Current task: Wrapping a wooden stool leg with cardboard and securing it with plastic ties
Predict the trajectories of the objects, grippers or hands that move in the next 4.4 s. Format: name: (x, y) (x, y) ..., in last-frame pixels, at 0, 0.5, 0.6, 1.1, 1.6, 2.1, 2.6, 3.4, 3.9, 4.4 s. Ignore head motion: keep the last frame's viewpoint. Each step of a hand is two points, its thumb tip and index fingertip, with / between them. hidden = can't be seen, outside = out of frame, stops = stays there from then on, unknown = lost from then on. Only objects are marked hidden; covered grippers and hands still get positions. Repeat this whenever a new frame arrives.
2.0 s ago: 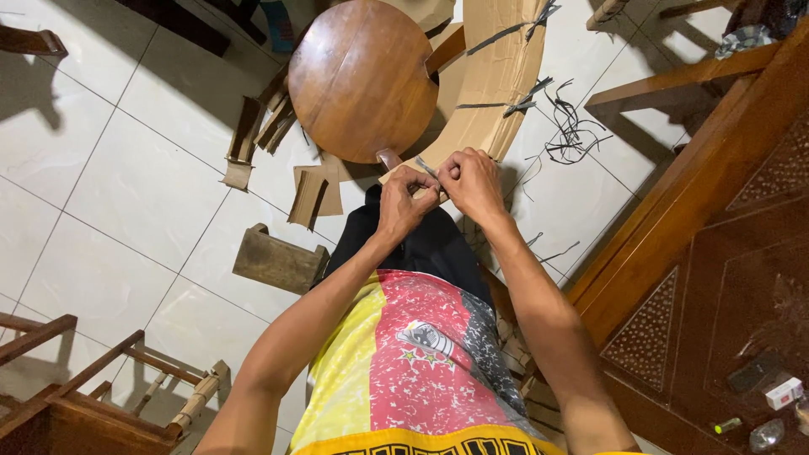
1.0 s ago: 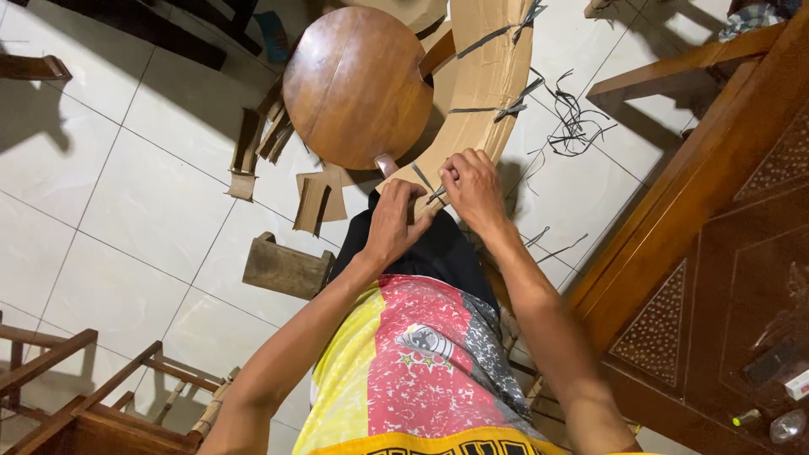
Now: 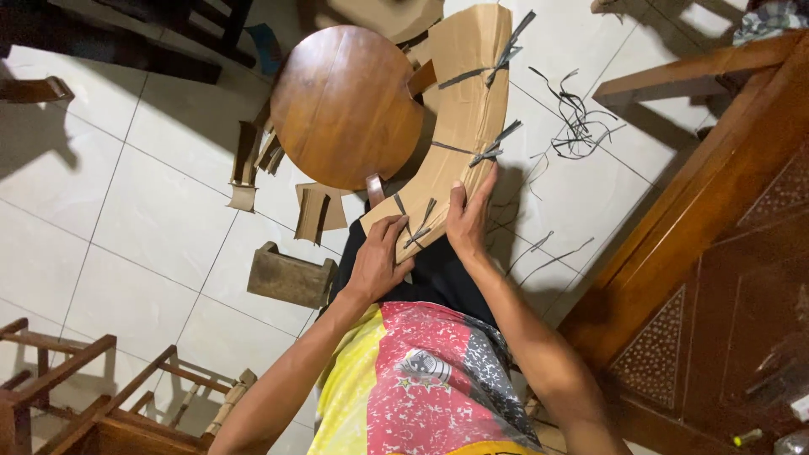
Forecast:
folded corrugated cardboard piece: (312, 214) (312, 214) (312, 214) (312, 214) (312, 214) (312, 214) (321, 200) (351, 227) (384, 199) (398, 182)
left hand: (409, 261)/(407, 222) (404, 263)/(403, 224) (404, 262)/(404, 223) (405, 258)/(403, 225) (420, 251)/(408, 215) (315, 230)/(316, 230) (324, 207)/(321, 208) (331, 225)/(333, 214) (370, 186)/(371, 178) (393, 204)/(397, 182)
right hand: (456, 187)/(491, 164) (463, 229)/(472, 216) (451, 258)/(456, 248) (410, 328)/(411, 323) (365, 321)/(367, 315) (346, 235)/(349, 235) (331, 204)/(332, 206) (354, 238)/(363, 239) (375, 215)/(386, 207) (387, 196)/(391, 179)

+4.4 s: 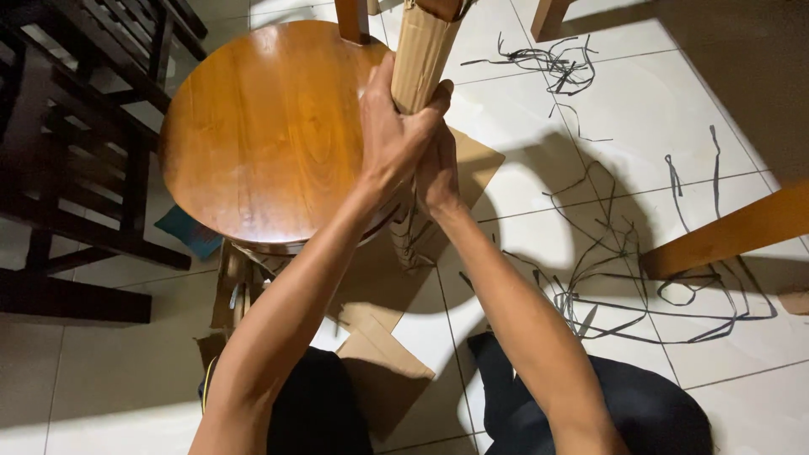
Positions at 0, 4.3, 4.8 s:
right hand: (426, 121)/(409, 98) (593, 331)/(600, 332) (570, 319)/(562, 324)

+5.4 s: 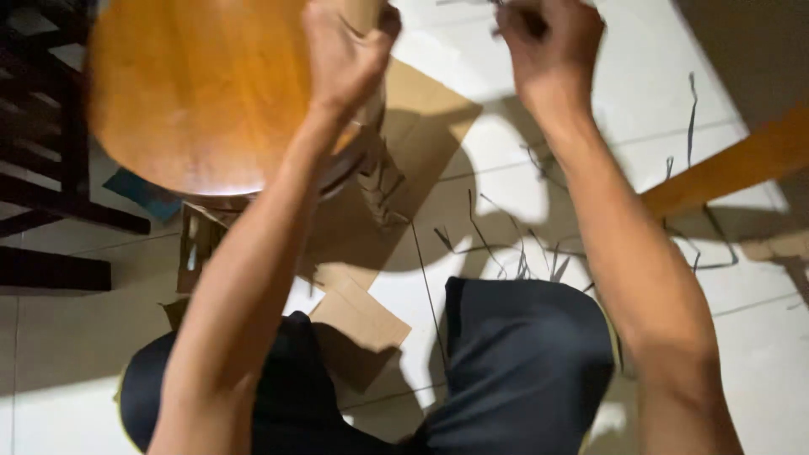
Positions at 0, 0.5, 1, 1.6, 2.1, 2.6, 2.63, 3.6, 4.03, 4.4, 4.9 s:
folded corrugated cardboard piece: (363, 23) outside outside outside outside outside outside outside outside outside outside
wide gray plastic tie: (498, 10) (446, 64) (443, 67) (436, 0) (361, 19) (381, 31) (380, 32) (372, 32) (333, 5) (352, 10) (359, 40)
left hand: (399, 15)/(398, 9) (412, 36)/outside outside (354, 0)/outside (352, 20)/(341, 15) (368, 83)/(353, 78) (361, 80)/(344, 74) (366, 102)/(356, 93) (317, 53)/(251, 3) (418, 34)/outside (405, 38)/outside
right hand: (500, 19)/(507, 13) outside outside (426, 7)/(448, 19) (365, 5)/(379, 15) (360, 27)/(366, 2) (357, 29)/outside (327, 7)/outside (348, 5)/outside outside/(339, 1) (367, 28)/(350, 23)

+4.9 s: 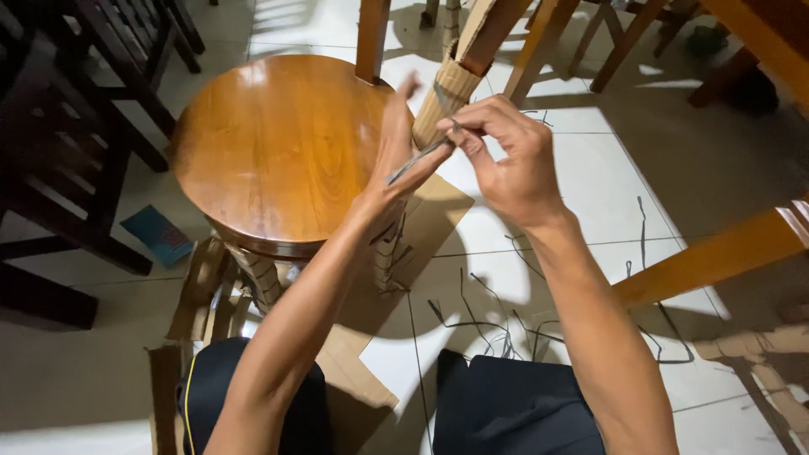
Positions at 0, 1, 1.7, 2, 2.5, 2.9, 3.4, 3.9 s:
folded corrugated cardboard piece: (440, 107) (438, 124) stops
wide gray plastic tie: (437, 139) (456, 112) (450, 99) (445, 103) (440, 104) (466, 107) (475, 108) (490, 100)
left hand: (456, 141)/(419, 79) (444, 108)/(452, 111) (381, 59)/(387, 76) (384, 65)/(387, 82) (374, 78)/(384, 95) (490, 148)/(487, 146) (440, 113)/(452, 97) (452, 118)/(460, 108)
right hand: (453, 134)/(444, 130) (464, 133)/(455, 128) (517, 77)/(504, 94) (468, 136)/(469, 114) (468, 116)/(469, 112) (451, 120)/(453, 112) (461, 110)/(456, 108) (463, 109)/(467, 109)

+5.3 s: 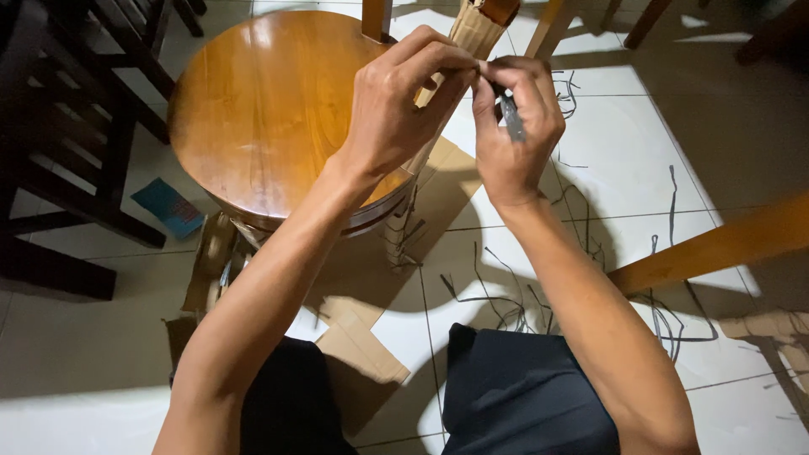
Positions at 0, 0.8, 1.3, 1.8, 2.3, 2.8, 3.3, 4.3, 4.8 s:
folded corrugated cardboard piece: (453, 86) (453, 86) (453, 86) (441, 172) (434, 146) (429, 125) (424, 125) (436, 94) (436, 87)
wide gray plastic tie: (498, 91) (481, 63) (476, 62) hidden hidden hidden hidden (467, 64) (467, 64)
thin dark plastic tie: hidden hidden hidden hidden (486, 278) (481, 276) (498, 250) (483, 166) (483, 173)
left hand: (470, 72)/(472, 67) (475, 79)/(473, 67) (462, 76)/(458, 68) (423, 146)/(408, 144) (394, 153)/(379, 169) (413, 153)/(405, 99) (423, 154)/(405, 97) (430, 151)/(418, 110) (418, 81)/(423, 68)
right hand: (471, 75)/(482, 71) (489, 79)/(481, 80) (501, 66)/(500, 66) unknown

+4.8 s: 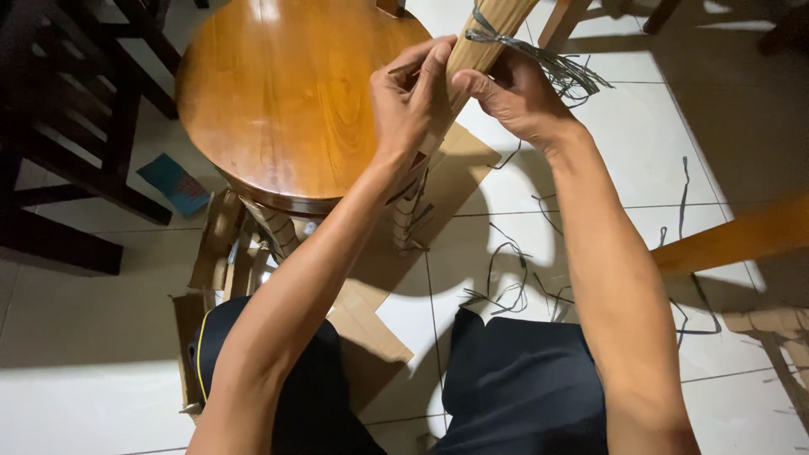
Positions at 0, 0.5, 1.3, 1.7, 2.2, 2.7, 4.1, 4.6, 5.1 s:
folded corrugated cardboard piece: (470, 61) (460, 75) stops
thin dark plastic tie: (509, 154) (461, 83) (445, 99) (457, 97) (455, 86) (461, 111) (464, 74) (464, 75) (457, 65)
left hand: (449, 55)/(454, 42) (423, 86)/(417, 83) (429, 118)/(423, 115) (448, 125)/(441, 122) (474, 135)/(466, 132) (453, 88)/(437, 99) (414, 30)/(422, 50) (413, 37)/(425, 54) (451, 95)/(457, 95)
right hand: (455, 82)/(463, 67) (513, 95)/(504, 95) (501, 104)/(480, 76) (490, 95)/(492, 81) (451, 117)/(447, 93) (477, 112)/(466, 100) (532, 93)/(513, 85) (486, 94)/(486, 88) (467, 81)/(471, 68)

